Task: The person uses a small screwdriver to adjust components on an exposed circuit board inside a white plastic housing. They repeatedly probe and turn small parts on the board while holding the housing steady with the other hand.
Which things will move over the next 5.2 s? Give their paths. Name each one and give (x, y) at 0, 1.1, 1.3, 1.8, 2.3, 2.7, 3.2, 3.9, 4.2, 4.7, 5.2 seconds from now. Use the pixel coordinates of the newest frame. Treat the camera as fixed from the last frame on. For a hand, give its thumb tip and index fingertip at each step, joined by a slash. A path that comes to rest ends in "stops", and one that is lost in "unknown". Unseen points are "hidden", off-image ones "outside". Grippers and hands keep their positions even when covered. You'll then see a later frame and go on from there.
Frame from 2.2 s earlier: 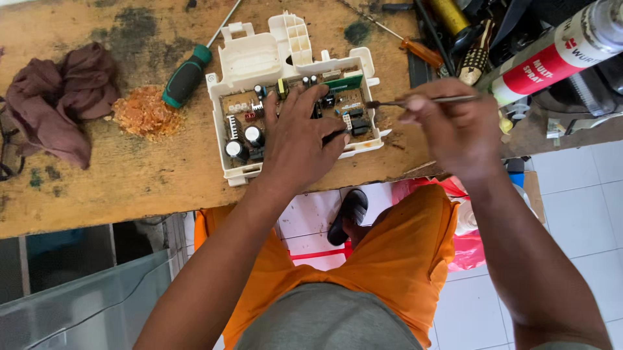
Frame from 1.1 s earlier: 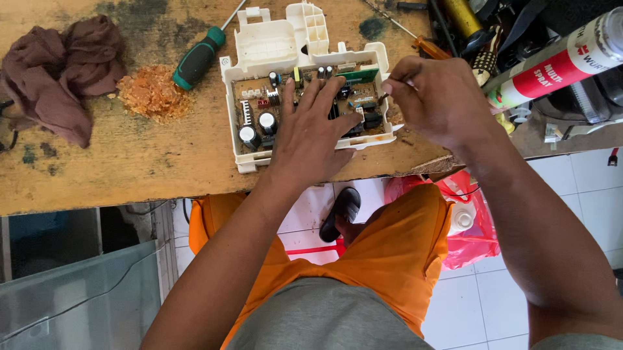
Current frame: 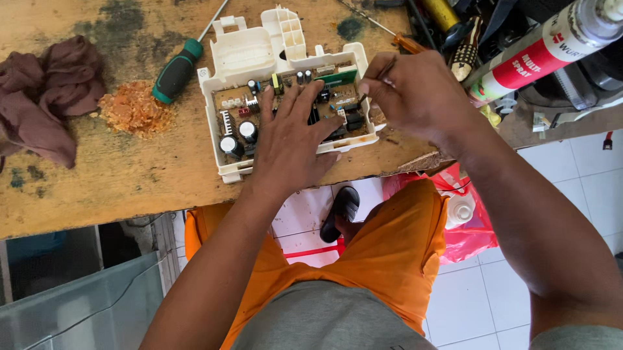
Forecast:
small thin metal screwdriver: (376, 82) (384, 79) (386, 79) hidden hidden hidden (385, 72) (382, 66) (375, 51) hidden hidden
left hand: (336, 157)/(341, 119) (332, 157)/(340, 120) (333, 157)/(340, 120) (334, 156)/(340, 120) (331, 156)/(341, 120) (335, 156)/(342, 120) (334, 155)/(342, 120) (338, 159)/(341, 119) (262, 108)/(251, 80) (216, 119)/(202, 89) (216, 117)/(202, 90)
right hand: (363, 84)/(390, 104) (368, 100)/(361, 103) (371, 78)/(372, 101) (354, 76)/(360, 83) (362, 101)/(357, 101) (368, 88)/(361, 100) (368, 76)/(374, 93) (368, 70)/(372, 89) (359, 55)/(368, 72) (361, 105)/(364, 109) (367, 110)/(368, 113)

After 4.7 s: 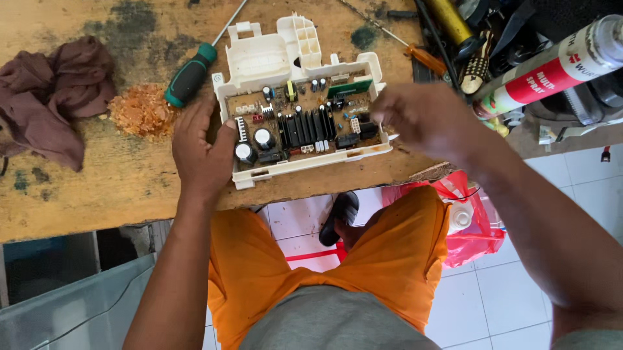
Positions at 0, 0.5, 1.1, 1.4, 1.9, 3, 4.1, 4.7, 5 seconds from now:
small thin metal screwdriver: hidden hidden (398, 76) (394, 73) (388, 68) hidden (380, 60) (387, 74) (390, 81)
right hand: (376, 116)/(379, 120) (382, 120)/(383, 124) (388, 81)/(387, 95) (393, 121)/(380, 122) (374, 78)/(378, 95) (378, 115)/(371, 124) (373, 75)/(368, 83) (379, 115)/(370, 117) (379, 94)/(379, 104)

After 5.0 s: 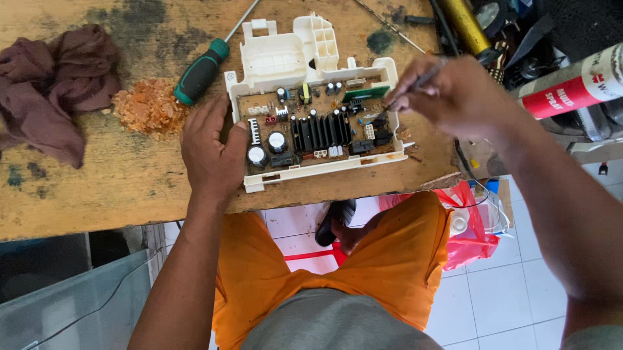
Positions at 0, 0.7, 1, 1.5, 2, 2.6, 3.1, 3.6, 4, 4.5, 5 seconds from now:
small thin metal screwdriver: (413, 87) (427, 90) (433, 91) (409, 66) (410, 68) (411, 70) (413, 78) (415, 87) (411, 87) (408, 87) (410, 75)
right hand: (400, 100)/(399, 110) (408, 138)/(399, 139) (426, 95)/(414, 101) (393, 85)/(396, 98) (404, 133)/(391, 134) (394, 87)/(395, 97) (403, 137)/(392, 135) (401, 99)/(399, 108) (418, 116)/(409, 122) (396, 95)/(393, 105) (393, 86)/(390, 92)

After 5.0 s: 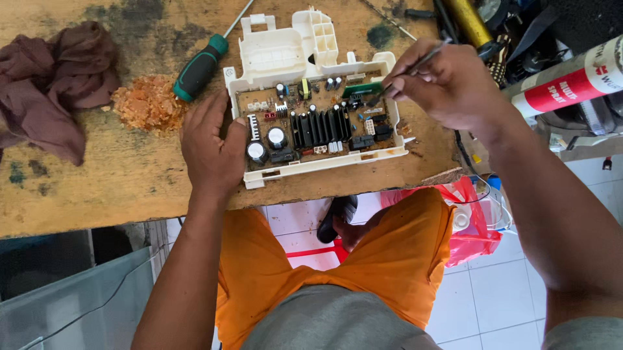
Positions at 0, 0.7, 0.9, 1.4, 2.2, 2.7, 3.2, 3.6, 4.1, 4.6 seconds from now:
small thin metal screwdriver: (409, 72) (418, 66) (421, 61) (425, 90) (416, 144) (413, 138) (411, 138) (392, 131) (389, 120) (386, 107)
left hand: (238, 121)/(227, 92) (237, 121)/(226, 93) (237, 121)/(225, 93) (238, 122)/(230, 95) (239, 119)/(228, 91) (237, 121)/(226, 93) (237, 121)/(226, 93) (242, 122)/(231, 95) (240, 121)/(240, 128) (232, 123)/(227, 99)
right hand: (392, 83)/(389, 89) (398, 82)/(395, 91) (402, 76)/(400, 83) (407, 94)/(403, 94) (398, 150)/(386, 144) (403, 140)/(390, 131) (405, 141)/(386, 137) (389, 147)/(367, 138) (201, 124)/(175, 131) (376, 104)/(374, 100)

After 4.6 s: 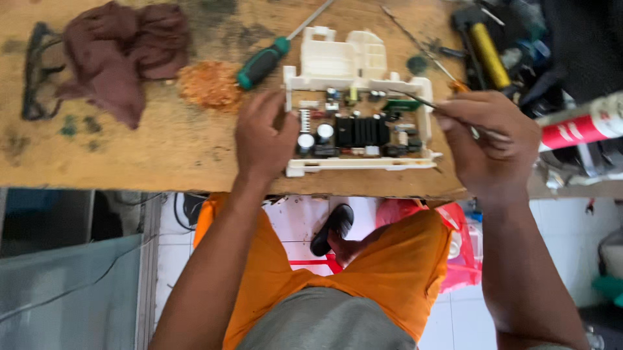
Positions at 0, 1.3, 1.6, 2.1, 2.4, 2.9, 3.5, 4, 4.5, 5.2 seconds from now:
small thin metal screwdriver: (450, 115) (457, 120) (457, 122) (451, 126) (469, 114) (365, 64) (455, 125) (451, 123) (449, 124) (472, 114)
right hand: (440, 112)/(440, 108) (446, 121)/(452, 116) (445, 122)/(450, 118) (439, 126)/(446, 121) (468, 116)/(476, 110) (356, 70)/(343, 56) (454, 126)/(450, 121) (451, 121)/(445, 117) (445, 123)/(440, 117) (469, 109)/(467, 107)

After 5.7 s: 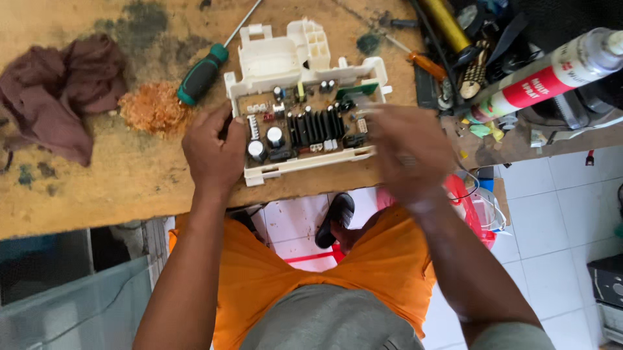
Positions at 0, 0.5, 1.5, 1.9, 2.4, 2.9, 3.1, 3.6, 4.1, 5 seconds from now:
small thin metal screwdriver: (385, 131) (397, 133) (397, 146) (247, 129) (276, 136) (398, 136) stops
right hand: (368, 129)/(367, 120) (391, 132)/(386, 126) (386, 139)/(377, 134) (247, 138)/(230, 136) (261, 133)/(238, 120) (393, 137)/(389, 131) (393, 136)/(390, 129) (389, 140)/(385, 137) (392, 138)/(387, 135) (394, 142)/(386, 136)

